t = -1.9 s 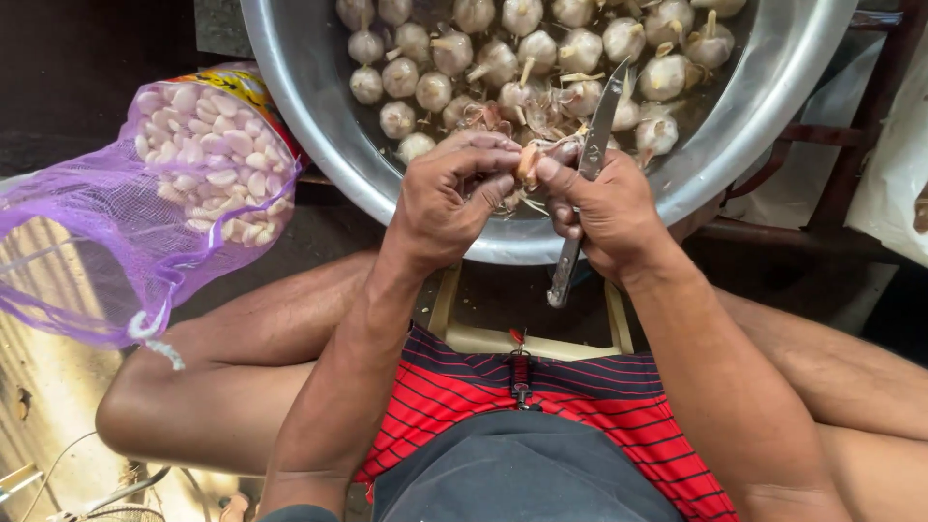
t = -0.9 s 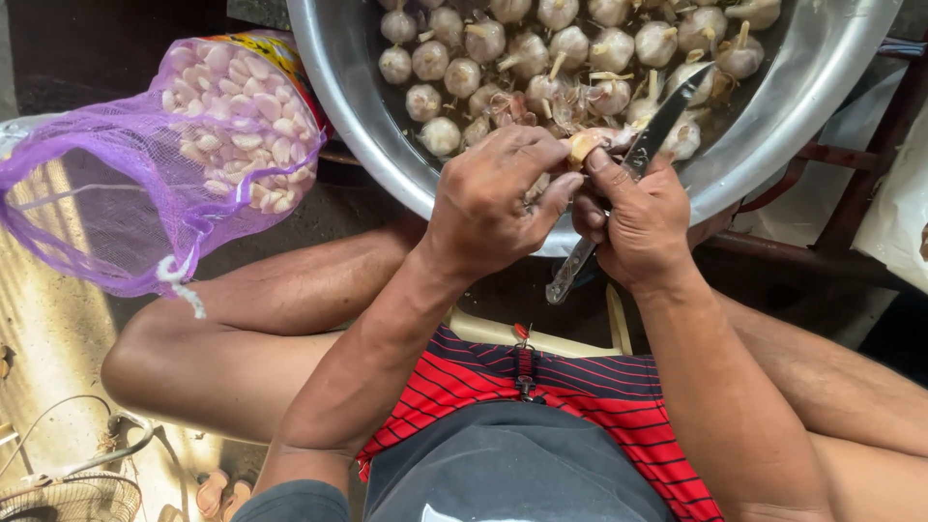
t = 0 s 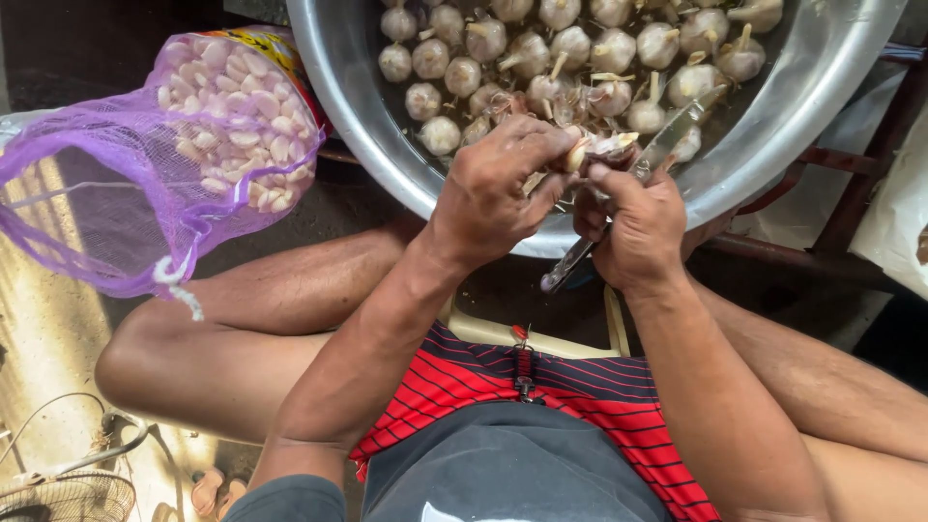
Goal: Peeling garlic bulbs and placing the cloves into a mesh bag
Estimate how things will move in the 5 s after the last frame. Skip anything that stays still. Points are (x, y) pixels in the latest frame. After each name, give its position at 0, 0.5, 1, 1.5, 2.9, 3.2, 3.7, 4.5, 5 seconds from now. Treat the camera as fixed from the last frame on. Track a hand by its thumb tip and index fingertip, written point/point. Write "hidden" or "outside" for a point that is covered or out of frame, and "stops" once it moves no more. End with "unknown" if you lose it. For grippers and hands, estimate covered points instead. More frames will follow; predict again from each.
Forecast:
steel knife: (632, 180) (634, 182) (630, 182) (636, 180) (634, 181) (643, 177) (628, 186) (639, 174) (620, 130)
garlic clove with pinkish skin: (583, 152) (585, 155) (594, 165) (585, 161) (583, 155) (593, 160) (585, 160) (598, 187) (574, 104)
left hand: (575, 170)/(576, 149) (573, 192)/(560, 185) (599, 195)/(588, 157) (565, 141)/(560, 150) (566, 142)/(556, 150) (548, 130)/(544, 146) (587, 166)/(582, 128) (532, 113)/(527, 120) (503, 172)/(509, 158)
right hand: (592, 167)/(597, 164) (579, 173)/(582, 185) (609, 167)/(594, 156) (597, 169)/(597, 146) (595, 166)/(598, 140) (602, 172)/(600, 137) (574, 183)/(591, 166) (611, 193)/(579, 143) (577, 107)/(580, 98)

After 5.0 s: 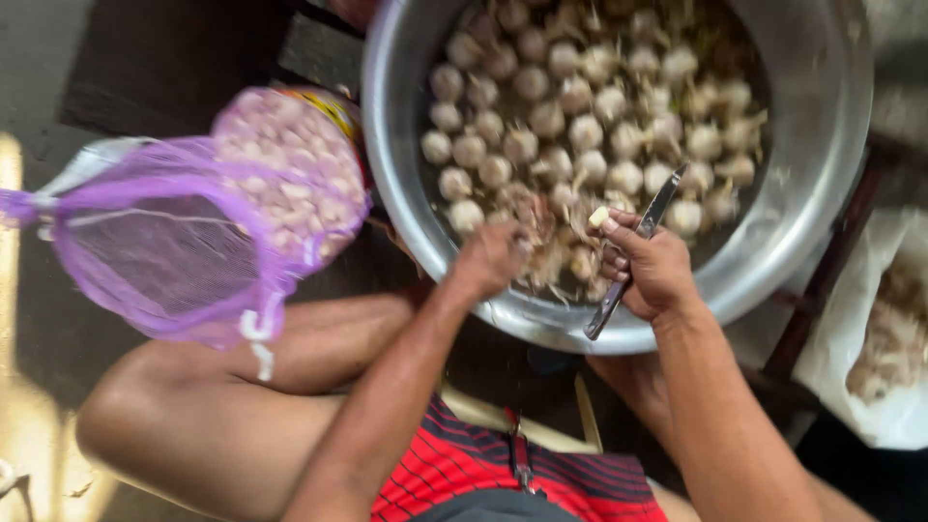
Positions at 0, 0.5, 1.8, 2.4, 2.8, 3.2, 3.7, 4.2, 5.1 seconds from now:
steel knife: (637, 246) (595, 90) (646, 283) (655, 285) (657, 290) (651, 293) (651, 292) (659, 296) (648, 294)
small garlic clove: hidden hidden (610, 258) (616, 275) (618, 282) (614, 288) (614, 270) (621, 272) (612, 272)
left hand: (521, 259)/(526, 247) (513, 223)/(513, 209) (617, 263)/(604, 268) (612, 288)/(613, 273) (601, 275)/(598, 286) (621, 280)/(602, 280) (619, 280)/(616, 273) (623, 269)/(607, 267) (598, 256)/(587, 260)
right hand: (602, 221)/(604, 214) (556, 99)/(552, 68) (607, 260)/(606, 257) (620, 280)/(626, 238) (623, 280)/(622, 250) (613, 283)/(614, 276) (616, 270)/(614, 261) (623, 277)/(624, 260) (613, 279)/(627, 272)

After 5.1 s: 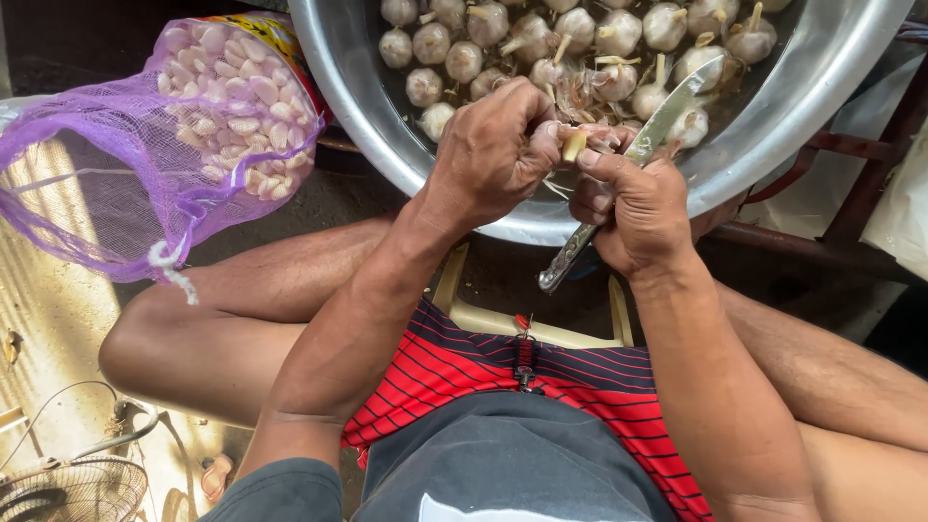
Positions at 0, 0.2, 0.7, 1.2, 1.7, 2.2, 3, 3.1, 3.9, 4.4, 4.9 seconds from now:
steel knife: (628, 165) (631, 165) (636, 159) (642, 156) (607, 168) (617, 177) (609, 174) (603, 185) (601, 201) (585, 190) (582, 194)
small garlic clove: (574, 145) (577, 143) (576, 131) (590, 130) (565, 161) hidden hidden hidden hidden hidden hidden
whole garlic bulb: (436, 120) (436, 120) (436, 120) (436, 120) (436, 120) (436, 120) (460, 127) (469, 128) (534, 171) (515, 194) (506, 177)
left hand: (546, 125)/(535, 134) (560, 132)/(561, 109) (565, 116)/(562, 133) (505, 129)/(511, 111) (562, 157)/(564, 144) unknown
right hand: (583, 154)/(601, 143) (584, 152)/(595, 143) (587, 136)/(595, 131) (597, 133)/(598, 124) (570, 158)/(570, 149) (597, 135)/(585, 137) (586, 140)/(576, 138) (576, 149)/(569, 144) (583, 166)/(573, 155) (565, 195)/(558, 184) (553, 185)/(548, 167)

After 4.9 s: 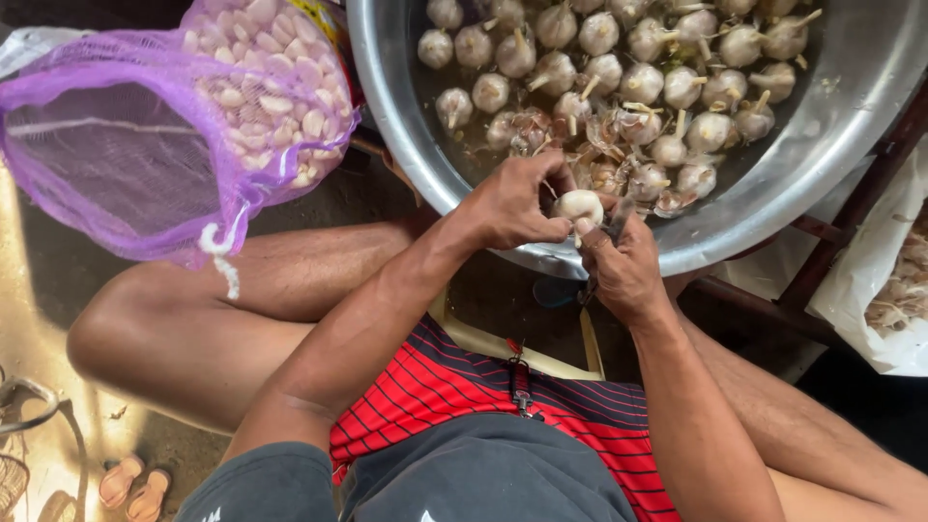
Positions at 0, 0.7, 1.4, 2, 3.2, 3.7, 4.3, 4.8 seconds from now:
steel knife: (609, 232) (615, 245) (631, 206) (649, 195) (627, 205) (614, 220) (616, 231) (609, 237)
whole garlic bulb: (579, 210) (595, 210) (601, 192) (614, 200) (629, 203) (653, 220) (662, 252) (695, 264)
large yellowish garlic clove: hidden hidden (572, 138) (596, 169) (599, 160) (610, 181) (606, 199) (615, 211)
left hand: (566, 225)/(566, 195) (570, 205)/(596, 189) (559, 135)/(567, 120) (601, 162)/(599, 153) (595, 167)/(610, 144) (612, 187)/(628, 172) (616, 213)/(628, 202) (632, 226)/(638, 208)
right hand: (583, 219)/(579, 201) (599, 217)/(588, 200) (581, 210)/(601, 181) (590, 187)/(606, 168) (622, 204)/(622, 152) (615, 224)/(611, 192) (624, 238)/(625, 220) (622, 252)/(618, 231)

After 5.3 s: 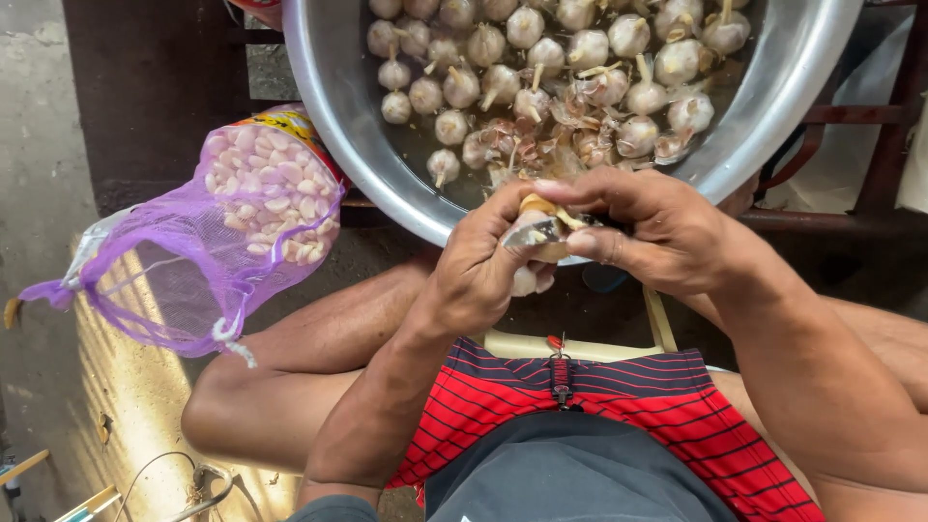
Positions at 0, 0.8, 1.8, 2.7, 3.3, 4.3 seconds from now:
steel knife: (558, 231) (582, 213) (608, 185) (619, 179) stops
whole garlic bulb: (523, 276) (518, 273) hidden (516, 203) hidden (496, 169)
large yellowish garlic clove: (539, 206) (538, 215) (538, 179) (571, 170) (558, 185) (565, 173)
left hand: (541, 218)/(569, 201) (525, 203)/(556, 182) (539, 179)/(542, 171) (548, 201)/(544, 177) (544, 170)/(531, 176) (514, 165)/(515, 166)
right hand: (561, 240)/(535, 201) (586, 193)/(537, 170) (544, 200)/(554, 166) (588, 162)/(572, 155) (577, 182)/(574, 172) (573, 177)/(571, 158)

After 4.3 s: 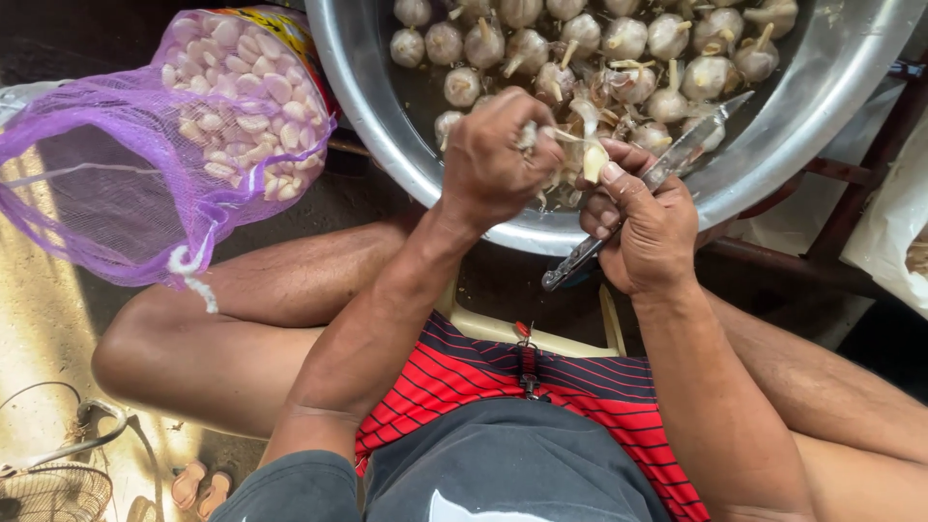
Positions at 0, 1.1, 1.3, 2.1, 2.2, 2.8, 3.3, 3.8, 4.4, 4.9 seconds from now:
steel knife: (648, 183) (654, 181) (665, 182) (668, 190) (670, 184) (674, 178) (670, 177) (641, 201) (628, 180) (287, 55)
whole garlic bulb: (528, 139) (544, 144) (543, 155) (565, 159) (565, 153) (557, 157) (538, 158) (520, 144) (512, 126) (521, 135)
large yellowish garlic clove: (594, 161) (601, 158) (605, 155) (604, 169) (610, 172) (620, 153) (617, 157) (608, 160) (568, 173) hidden
left hand: (549, 139)/(549, 141) (577, 136)/(578, 141) (566, 140)/(580, 140) (596, 160)/(578, 159) (583, 163)/(592, 163) (579, 172)/(593, 169) (552, 144)/(564, 152) (535, 138)/(532, 121) (521, 130)/(522, 143) (519, 137)/(522, 117)
right hand: (603, 167)/(603, 147) (617, 162)/(612, 141) (606, 161)/(619, 152) (611, 176)/(617, 159) (624, 174)/(619, 155) (623, 166)/(620, 137) (627, 168)/(622, 126) (618, 157)/(610, 138) (569, 172)/(578, 162) (211, 93)/(225, 65)

